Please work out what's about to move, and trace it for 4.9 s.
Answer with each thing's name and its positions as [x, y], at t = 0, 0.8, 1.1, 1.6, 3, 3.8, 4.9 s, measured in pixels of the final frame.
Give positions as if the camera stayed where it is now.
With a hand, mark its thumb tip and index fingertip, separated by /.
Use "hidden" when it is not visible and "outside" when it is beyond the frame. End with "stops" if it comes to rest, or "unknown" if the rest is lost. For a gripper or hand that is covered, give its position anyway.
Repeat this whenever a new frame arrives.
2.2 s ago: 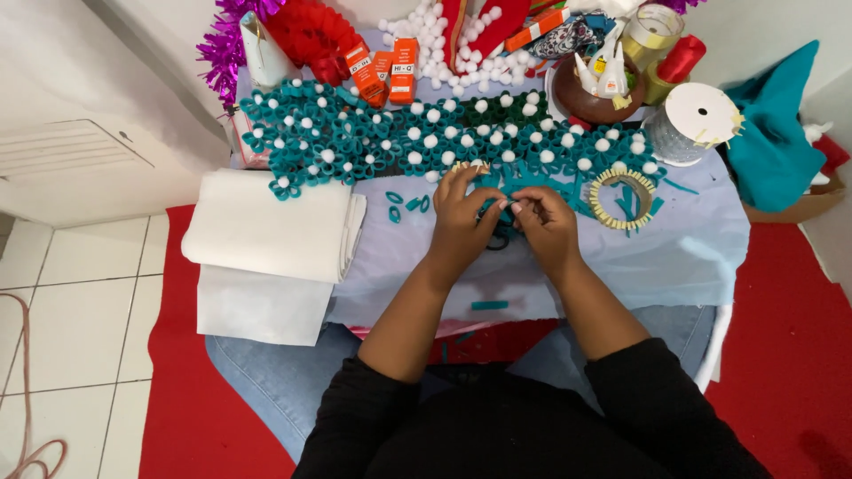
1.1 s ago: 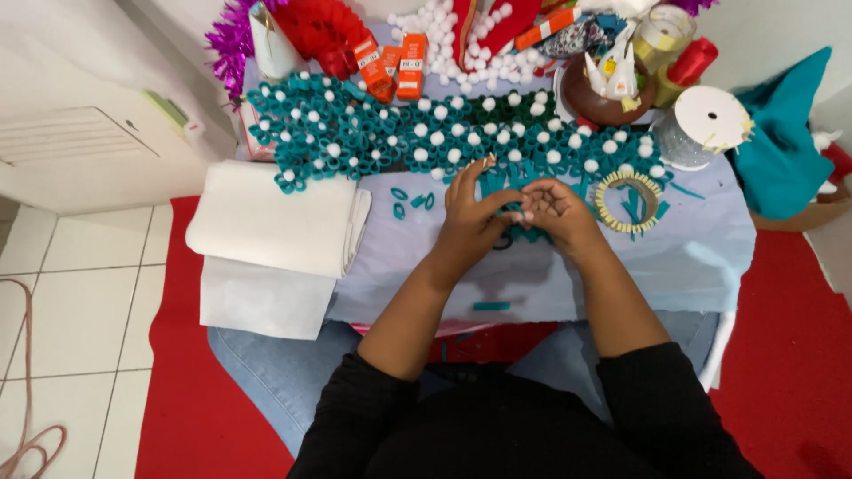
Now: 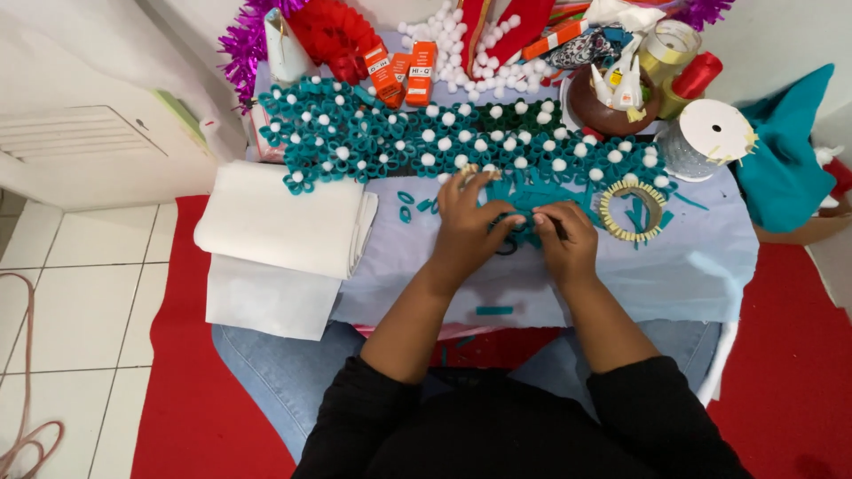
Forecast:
teal felt strip: [515, 216] [416, 193] stops
left hand: [529, 217]/[514, 212] [513, 202]/[510, 167] [515, 208]/[520, 185] [498, 198]/[510, 186] [517, 202]/[516, 195] [506, 200]/[507, 192] [509, 201]/[506, 193]
right hand: [537, 212]/[535, 210] [534, 211]/[534, 218] [546, 205]/[546, 211] [533, 212]/[539, 199] [533, 208]/[526, 204] [522, 207]/[521, 207] [526, 203]/[519, 199]

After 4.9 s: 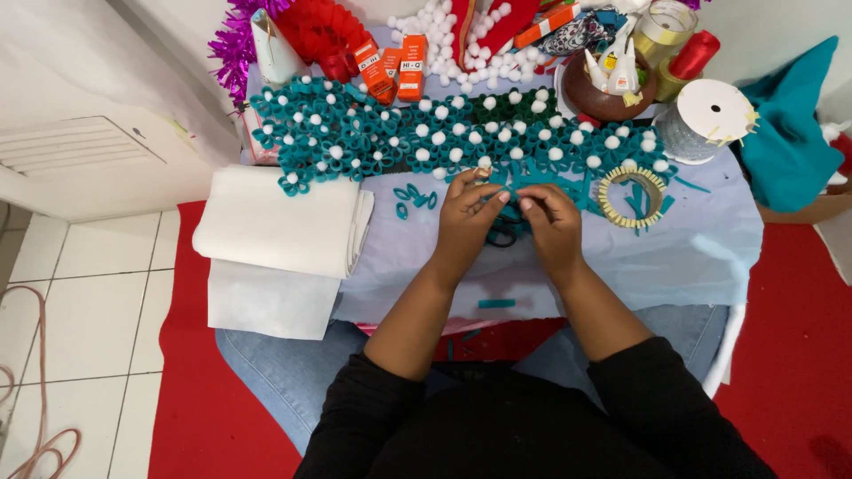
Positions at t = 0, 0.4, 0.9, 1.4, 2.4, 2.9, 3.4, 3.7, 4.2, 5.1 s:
left hand: [507, 197]/[504, 188] [509, 199]/[505, 189] [497, 189]/[500, 181] [493, 187]/[501, 189] [493, 186]/[495, 184] [501, 189]/[499, 183] stops

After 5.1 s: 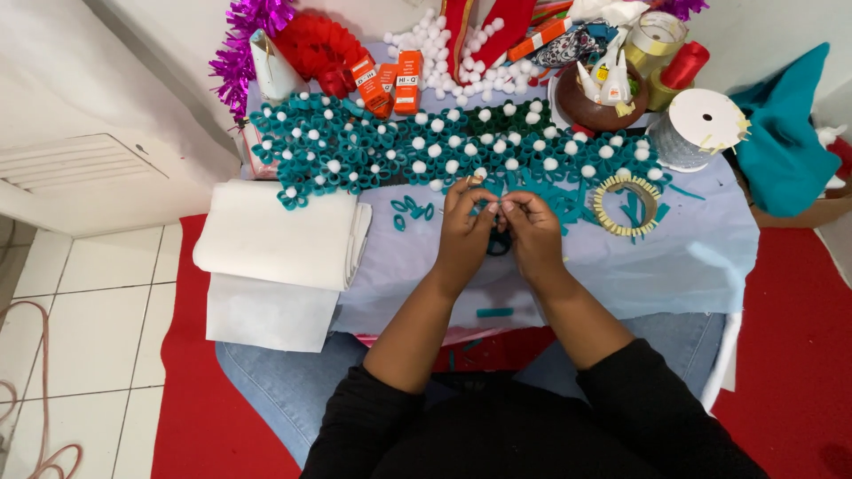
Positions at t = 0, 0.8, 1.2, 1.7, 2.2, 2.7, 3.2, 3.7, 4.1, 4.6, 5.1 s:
teal felt strip: [498, 204] [497, 208] [500, 210] [442, 216] [413, 220] stops
left hand: [495, 202]/[497, 200] [506, 210]/[502, 194] [508, 211]/[502, 204] [494, 205]/[487, 190] [479, 196]/[484, 185] [490, 192]/[497, 175] [489, 195]/[494, 179] [470, 189]/[478, 178] [480, 190]/[491, 181] [471, 194]/[479, 186] [498, 200]/[500, 194]
right hand: [506, 202]/[503, 197] [511, 208]/[514, 186] [518, 206]/[518, 199] [435, 222]/[439, 215] [521, 201]/[519, 190] [528, 204]/[526, 197] [688, 188]/[681, 195] [648, 187]/[653, 188] [552, 209]/[561, 205] [525, 192]/[525, 184] [518, 197]/[513, 188]

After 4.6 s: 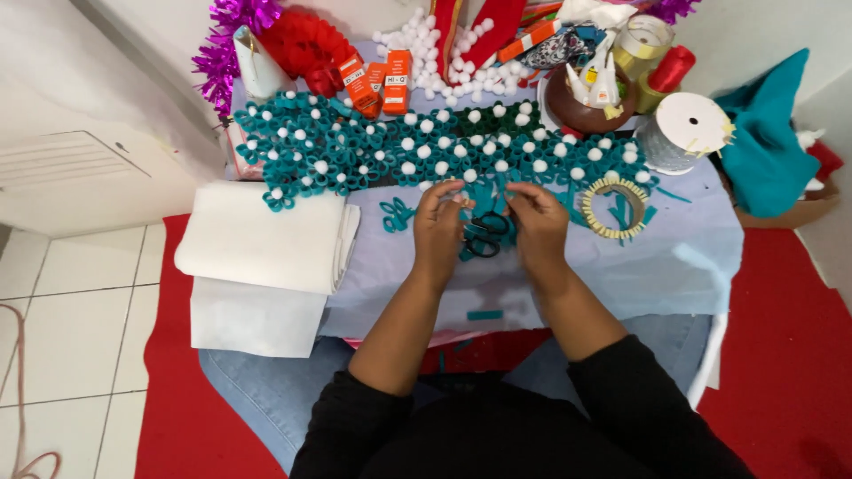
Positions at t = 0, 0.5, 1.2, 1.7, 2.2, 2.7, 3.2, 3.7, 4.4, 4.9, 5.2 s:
teal felt strip: [501, 190] [491, 202] [497, 204] [496, 205] [494, 205] [488, 206] [562, 280] [540, 263] stops
left hand: [456, 197]/[464, 189] [483, 203]/[485, 197] [488, 206]/[488, 206] [489, 207]/[486, 208] [489, 205]/[485, 198] [492, 208]/[487, 200] [565, 287]/[564, 270] [546, 269]/[547, 249] stops
right hand: [510, 195]/[509, 187] [503, 200]/[497, 192] [505, 200]/[518, 178] [503, 202]/[517, 180] [492, 209]/[506, 188] [486, 208]/[509, 187] [433, 204]/[426, 199] [419, 205]/[412, 207] [421, 210]/[418, 212] [422, 211]/[432, 211] [420, 205]/[430, 206]

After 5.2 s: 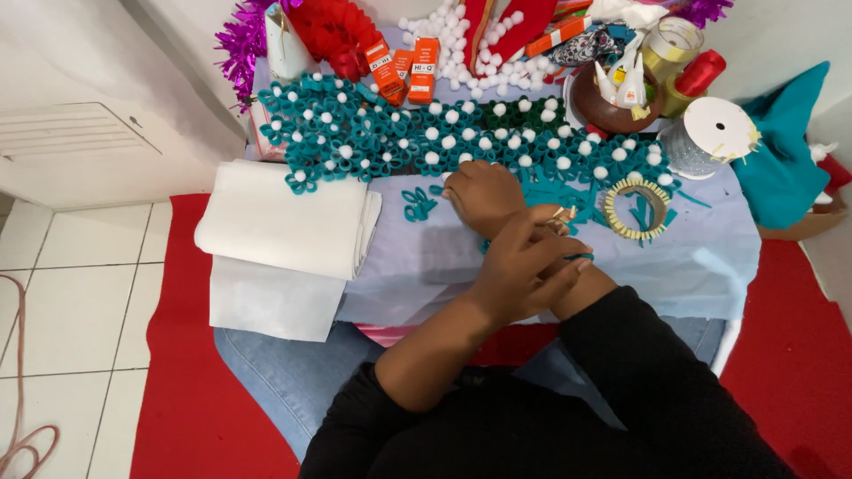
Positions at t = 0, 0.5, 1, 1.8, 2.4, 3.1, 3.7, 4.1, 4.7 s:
teal felt strip: [583, 257] [545, 210] [522, 194] [534, 203] [537, 200] [536, 202] [538, 202] [547, 220] [543, 220]
left hand: [592, 262]/[592, 243] [544, 220]/[542, 207] [518, 192]/[517, 180] [530, 201]/[528, 192] [527, 198]/[526, 187] [529, 198]/[529, 190] [535, 208]/[536, 202] [549, 221]/[550, 217] [548, 222]/[548, 218]
right hand: [445, 190]/[455, 191] [513, 196]/[503, 186] [520, 213]/[525, 197] [543, 200]/[538, 199] [547, 196]/[544, 195] [542, 198]/[540, 194] [554, 191]/[545, 188] [547, 196]/[540, 191] [547, 196]/[542, 195]

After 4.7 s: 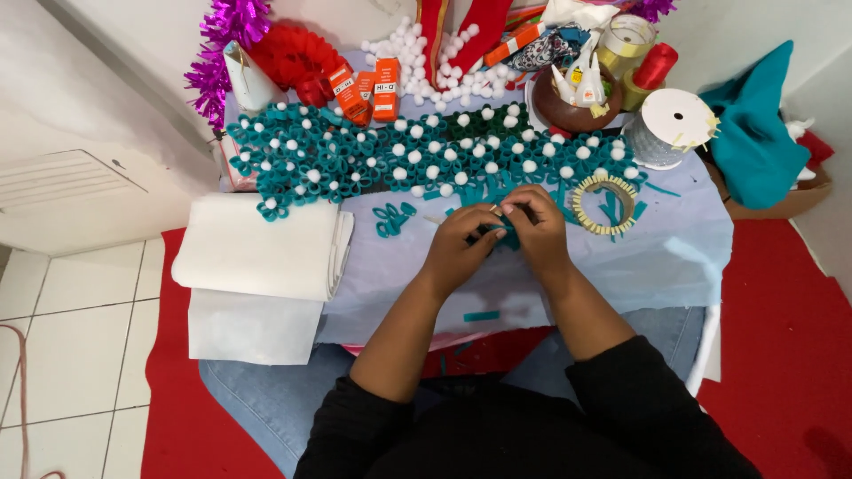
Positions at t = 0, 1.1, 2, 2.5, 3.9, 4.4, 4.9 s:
teal felt strip: [501, 228] [489, 210] [492, 213] [492, 213] [485, 212] [487, 211] [491, 215]
left hand: [506, 229]/[504, 225] [483, 209]/[479, 204] [489, 213]/[483, 208] [490, 214]/[487, 209] [482, 208]/[488, 211] [486, 210]/[490, 213] [489, 214]/[495, 209]

